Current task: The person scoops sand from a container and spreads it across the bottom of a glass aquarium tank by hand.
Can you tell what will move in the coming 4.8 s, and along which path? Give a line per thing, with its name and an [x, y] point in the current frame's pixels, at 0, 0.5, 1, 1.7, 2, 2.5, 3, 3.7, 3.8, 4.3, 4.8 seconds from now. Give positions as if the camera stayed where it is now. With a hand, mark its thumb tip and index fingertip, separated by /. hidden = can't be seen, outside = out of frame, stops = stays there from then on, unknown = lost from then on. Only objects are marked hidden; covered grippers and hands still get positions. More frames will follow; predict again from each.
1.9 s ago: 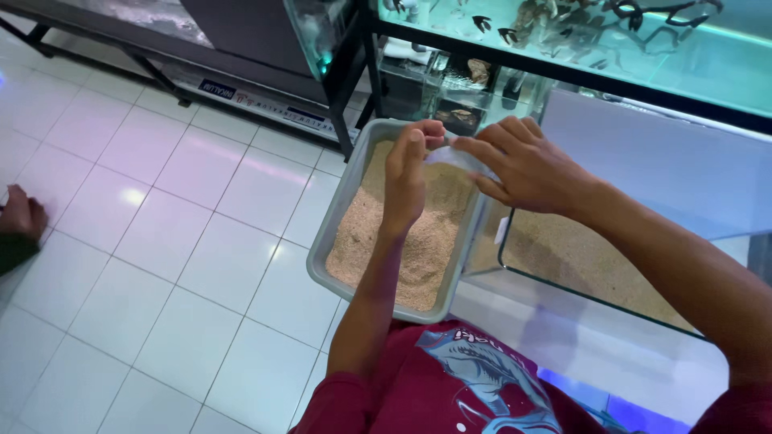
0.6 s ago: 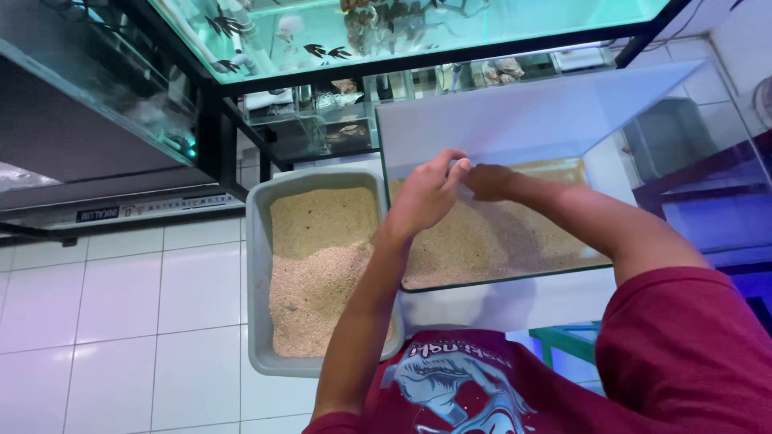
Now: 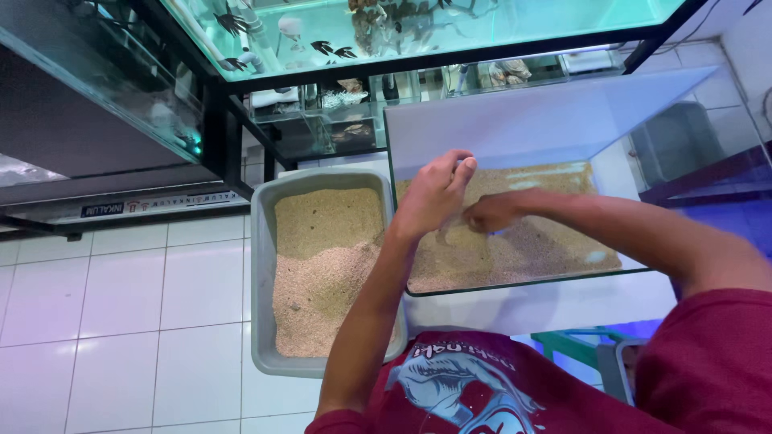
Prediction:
clear plastic scoop with blue handle: [463, 231] [495, 180] [384, 197] [302, 242] [315, 232] [464, 196] [511, 204] [488, 257] [492, 256] [480, 196] [428, 183]
left hand: [468, 160]/[473, 159] [447, 142]/[460, 136] [330, 174]/[364, 157] [242, 244]/[277, 219] [251, 236]/[285, 207] [417, 162]/[441, 147] [496, 198]/[502, 188] [492, 189]/[498, 183] [492, 190]/[498, 180] [464, 151]/[466, 141] [363, 152]/[388, 142]
right hand: [474, 229]/[474, 231] [508, 160]/[485, 170] [388, 176]/[373, 177] [324, 239]/[287, 232] [337, 233]/[303, 227] [470, 186]/[452, 181] [521, 205]/[507, 189] [502, 252]/[494, 247] [499, 248]/[495, 247] [492, 185]/[494, 195] [439, 159]/[433, 177]

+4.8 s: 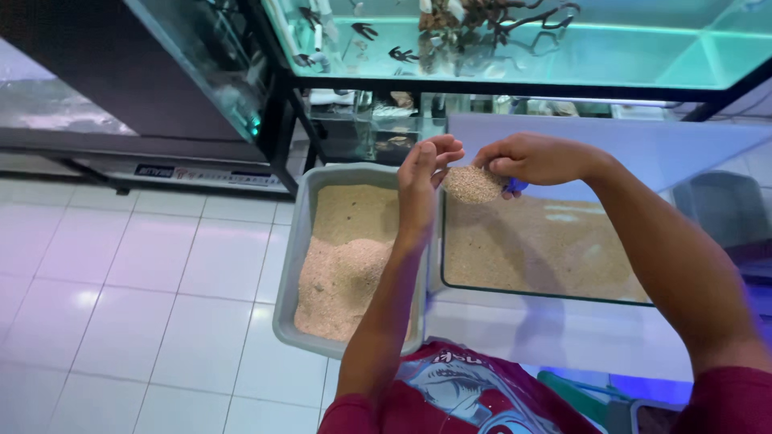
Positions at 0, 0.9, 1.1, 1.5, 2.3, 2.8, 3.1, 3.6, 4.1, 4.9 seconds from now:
clear plastic scoop with blue handle: [478, 183] [358, 225] [349, 226] [381, 226] [383, 222] [384, 223] [382, 223] [380, 220] [382, 215] [390, 190]
left hand: [428, 142]/[450, 138] [299, 208]/[319, 198] [305, 217]/[318, 207] [377, 260]/[347, 253] [404, 258]/[389, 238] [343, 262]/[321, 253] [360, 264]/[327, 258] [400, 239]/[372, 217] [398, 207]/[385, 187] [411, 282]/[400, 251]
right hand: [493, 162]/[483, 179] [367, 225]/[350, 212] [366, 235]/[344, 221] [393, 243]/[377, 221] [387, 226]/[381, 209] [385, 226]/[381, 209] [384, 227]/[377, 209] [383, 226]/[377, 207] [382, 220]/[379, 204] [392, 201]/[384, 179]

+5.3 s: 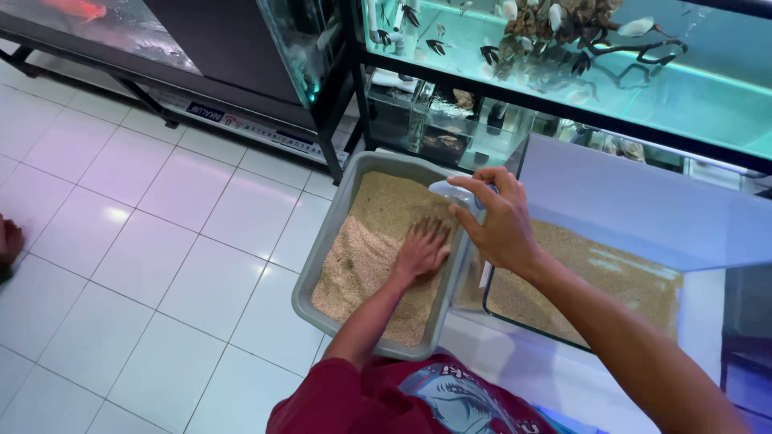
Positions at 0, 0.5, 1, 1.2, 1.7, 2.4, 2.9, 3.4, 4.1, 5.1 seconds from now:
clear plastic scoop with blue handle: [455, 193] [452, 192] [449, 198] [449, 204] [448, 212] [609, 240] [563, 290] [543, 283] [513, 274] [438, 196]
left hand: [451, 251]/[448, 231] [431, 217]/[425, 195] [378, 253]/[364, 230] [394, 278]/[372, 256] [406, 238]/[408, 240] [566, 233]/[605, 217] [552, 260]/[558, 251] [556, 258]/[565, 248] [594, 229]/[593, 194] [392, 180]/[421, 173]
right hand: [455, 207]/[451, 179] [451, 203]/[446, 184] [449, 210]/[445, 190] [450, 214]/[444, 195] [445, 220]/[441, 200] [635, 260]/[614, 216] [577, 302]/[570, 283] [512, 284]/[511, 271] [539, 273]/[537, 267] [449, 174]/[444, 186]

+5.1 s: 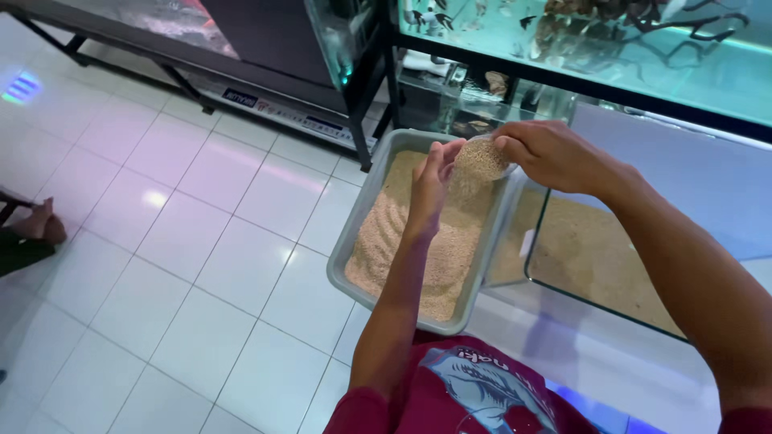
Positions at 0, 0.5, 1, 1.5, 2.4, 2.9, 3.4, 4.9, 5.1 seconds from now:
clear plastic scoop with blue handle: [484, 158] [426, 179] [435, 182] [568, 185] [593, 228] [559, 241] [533, 251] [454, 184] [428, 194]
left hand: [437, 144]/[464, 139] [384, 177]/[405, 171] [393, 174]/[416, 165] [531, 133]/[560, 132] [642, 190]/[648, 166] [643, 177]/[642, 155] [641, 174]/[640, 151] [397, 158]/[425, 153] [365, 181]/[390, 175]
right hand: [498, 134]/[490, 149] [432, 181]/[427, 160] [445, 204]/[435, 173] [592, 161]/[575, 164] [594, 234]/[589, 214] [546, 233]/[546, 217] [545, 253]/[536, 251] [463, 166]/[455, 174] [433, 180]/[434, 186]

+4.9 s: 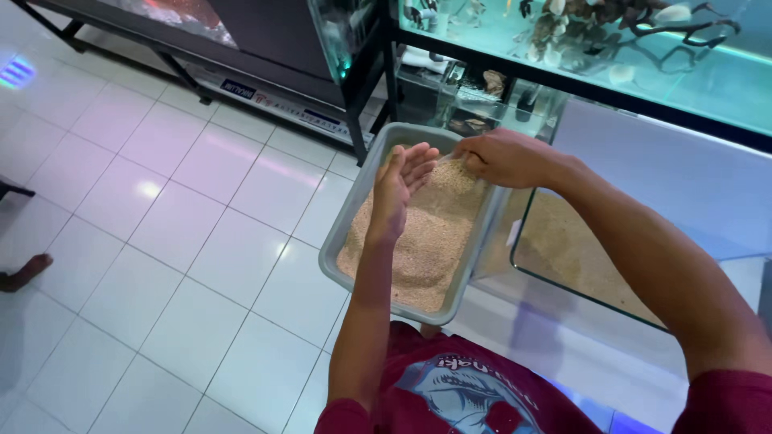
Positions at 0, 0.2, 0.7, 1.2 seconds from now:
clear plastic scoop with blue handle: [454, 175] [428, 184] [390, 190] [392, 191]
left hand: [398, 147]/[426, 143] [365, 169]/[391, 165] [334, 196]/[359, 192] [358, 222]/[356, 220]
right hand: [463, 157]/[455, 165] [433, 171]/[433, 177] [399, 181]/[402, 185] [399, 188]/[404, 181]

